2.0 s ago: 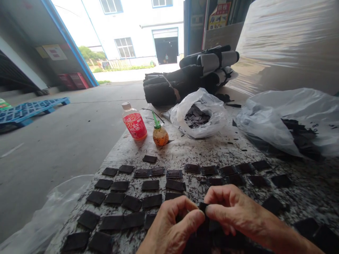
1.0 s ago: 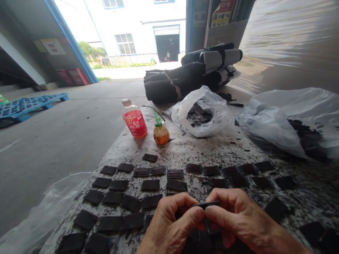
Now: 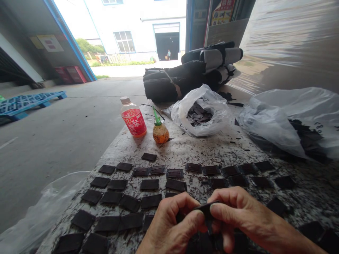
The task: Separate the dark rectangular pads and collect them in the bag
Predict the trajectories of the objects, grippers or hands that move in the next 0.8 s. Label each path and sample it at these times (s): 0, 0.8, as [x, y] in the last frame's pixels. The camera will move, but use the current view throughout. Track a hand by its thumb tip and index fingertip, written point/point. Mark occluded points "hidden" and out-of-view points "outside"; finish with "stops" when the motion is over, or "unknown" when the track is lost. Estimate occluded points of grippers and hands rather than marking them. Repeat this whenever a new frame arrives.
left hand: [204, 211]/[206, 224] [188, 179]/[195, 185]

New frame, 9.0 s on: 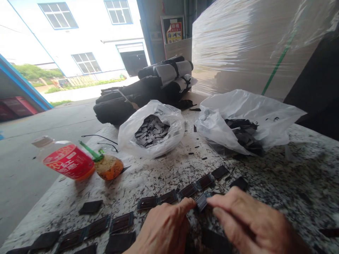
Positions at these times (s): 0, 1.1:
left hand: [180, 219]/[194, 211] [181, 242]/[187, 189]
right hand: [219, 209]/[206, 205] [193, 228]/[187, 228]

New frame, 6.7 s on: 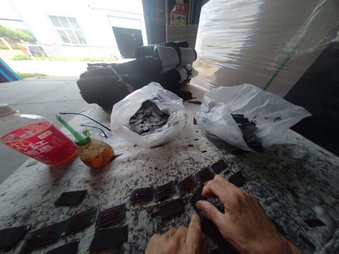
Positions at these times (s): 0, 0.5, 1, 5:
dark rectangular pad: [198, 197] [194, 209] [197, 225] [197, 225]
right hand: [206, 196]/[208, 197] [211, 218]/[198, 214] [199, 251]/[191, 234] [231, 182]/[217, 173]

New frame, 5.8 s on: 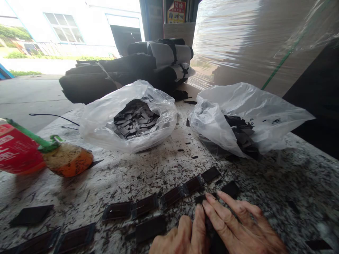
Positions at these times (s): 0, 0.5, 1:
dark rectangular pad: [201, 200] [204, 208] [217, 224]
right hand: [224, 227]/[204, 210] [227, 230]/[206, 209] outside

